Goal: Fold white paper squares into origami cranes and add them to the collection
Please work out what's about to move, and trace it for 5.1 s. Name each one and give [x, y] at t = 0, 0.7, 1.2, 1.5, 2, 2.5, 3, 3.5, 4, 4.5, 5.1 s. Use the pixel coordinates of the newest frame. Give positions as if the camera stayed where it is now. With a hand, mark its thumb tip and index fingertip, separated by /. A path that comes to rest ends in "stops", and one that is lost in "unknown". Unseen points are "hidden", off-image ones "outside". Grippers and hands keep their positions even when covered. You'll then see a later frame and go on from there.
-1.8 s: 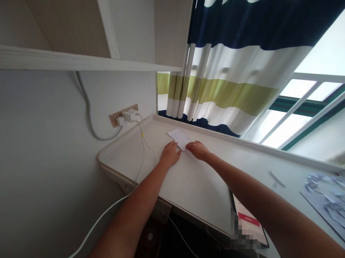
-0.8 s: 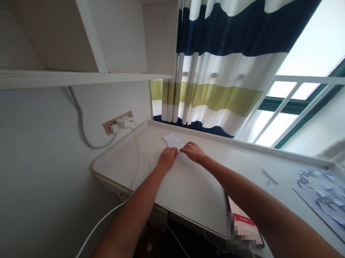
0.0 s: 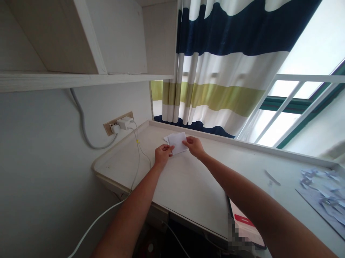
white paper square: [177, 142] [177, 142] [175, 142] [187, 132] [230, 150] [238, 159] [236, 162] [234, 165] [233, 166] [233, 166] [237, 175]
left hand: [175, 145]/[171, 147] [171, 142]/[170, 146] [167, 142]/[169, 145] [167, 144]/[167, 147] [221, 147]/[214, 134] [244, 161]/[235, 151] [236, 163]/[232, 157] [235, 163]/[232, 159] [232, 162]/[229, 158] [234, 161]/[230, 160] [245, 165]/[238, 164]
right hand: [183, 141]/[183, 140] [184, 138]/[183, 139] [182, 136]/[181, 137] [196, 128]/[197, 132] [253, 145]/[251, 146] [272, 164]/[268, 161] [265, 171]/[262, 167] [262, 169]/[258, 169] [260, 170]/[256, 169] [260, 169]/[258, 171] [258, 172]/[249, 172]

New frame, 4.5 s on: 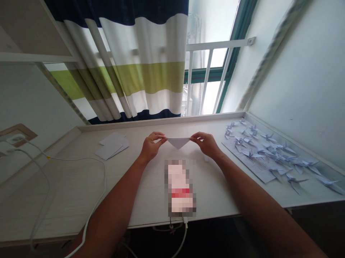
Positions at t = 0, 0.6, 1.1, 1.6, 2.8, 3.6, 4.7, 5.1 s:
white paper square: [178, 142] [182, 149] [182, 144] [187, 149] [186, 152] [185, 151] [185, 149] [183, 149]
left hand: [168, 139]/[166, 139] [173, 139]/[171, 140] [180, 146]/[179, 149] [184, 153]/[184, 154] [185, 152]/[183, 154] [184, 149]/[182, 151] [183, 148]/[183, 151] [182, 148]/[181, 149]
right hand: [190, 137]/[190, 139] [184, 141]/[182, 144] [184, 142]/[182, 144] [184, 139]/[184, 142] stops

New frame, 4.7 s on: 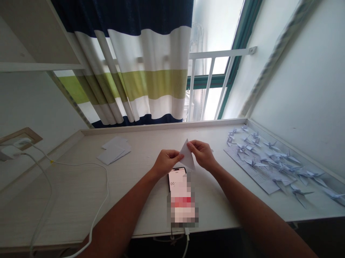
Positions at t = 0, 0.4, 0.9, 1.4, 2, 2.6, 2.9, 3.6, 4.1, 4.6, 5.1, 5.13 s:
white paper square: [187, 156] [185, 156] [186, 156] [185, 154] [185, 153] [184, 152] [183, 151] [182, 148] [180, 149] [175, 148] stops
left hand: [184, 156]/[185, 158] [183, 155]/[183, 155] [183, 153]/[184, 156] [183, 153]/[183, 158] [183, 153]/[183, 159] [183, 151]/[184, 158] [180, 148]/[181, 157] [180, 149]/[181, 154] [180, 149]/[179, 154] [173, 143]/[174, 150] [171, 141]/[172, 147] [171, 141]/[172, 147]
right hand: [187, 143]/[185, 147] [186, 144]/[184, 148] [186, 144]/[184, 148] [185, 145]/[185, 149] [186, 145]/[184, 151] [185, 146]/[186, 154] [184, 147]/[185, 155] [184, 149]/[186, 156] [183, 149]/[186, 157] [181, 152]/[183, 160] [182, 151]/[187, 158] [182, 151]/[187, 158]

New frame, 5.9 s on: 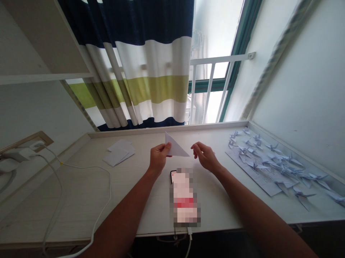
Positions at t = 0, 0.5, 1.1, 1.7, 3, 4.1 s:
white paper square: [175, 148] [181, 154] [184, 150] [183, 152] [182, 150] [186, 157]
left hand: [172, 142]/[173, 146] [180, 148]/[179, 151] [181, 149]/[183, 151] [181, 149]/[178, 155] [176, 147]/[173, 152] [179, 152]/[176, 149]
right hand: [193, 144]/[192, 151] [179, 166]/[180, 143] [182, 159]/[183, 139] [182, 159]/[179, 144] [191, 146]/[190, 149] [193, 148]/[191, 149]

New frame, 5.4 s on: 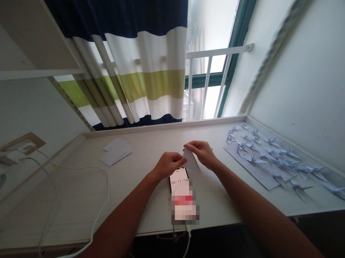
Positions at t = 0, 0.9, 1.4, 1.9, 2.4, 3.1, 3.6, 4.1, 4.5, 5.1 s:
white paper square: [190, 159] [187, 156] [184, 155] [182, 153] [178, 149] [179, 145] [176, 144] [176, 145] [179, 146] [179, 144]
left hand: [187, 159]/[186, 163] [185, 156]/[184, 161] [182, 154]/[182, 159] [181, 152]/[181, 156] [177, 148]/[177, 152] [175, 145]/[175, 148] [175, 144]/[174, 149] [173, 144]/[177, 140] [175, 146]/[177, 146] [174, 145]/[172, 146]
right hand: [186, 145]/[184, 148] [185, 145]/[186, 151] [184, 146]/[186, 154] [183, 148]/[186, 156] [183, 147]/[187, 157] [188, 143]/[194, 155] [183, 153]/[179, 145] [185, 146]/[180, 147] [187, 142]/[187, 148] [187, 142]/[188, 143]

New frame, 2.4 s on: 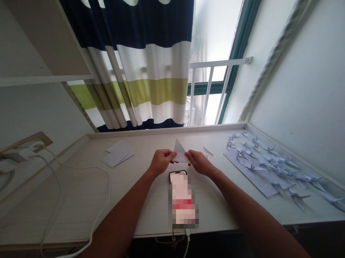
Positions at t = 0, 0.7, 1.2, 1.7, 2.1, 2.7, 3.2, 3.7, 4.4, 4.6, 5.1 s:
left hand: [179, 152]/[178, 156] [177, 149]/[176, 152] [177, 148]/[175, 152] [175, 148]/[178, 144] [177, 150]/[179, 150] [175, 149]/[174, 150] [174, 150]/[173, 145] [174, 150]/[173, 147] [174, 149]/[175, 150] [177, 151]/[176, 153] [179, 153]/[178, 155]
right hand: [185, 152]/[188, 161] [189, 148]/[194, 160] [184, 157]/[180, 149] [186, 150]/[182, 152] [188, 147]/[188, 152] [189, 147]/[189, 147] [188, 149]/[185, 146] [186, 150]/[185, 149] [187, 151]/[186, 152] [184, 153]/[183, 154] [184, 152]/[183, 156]

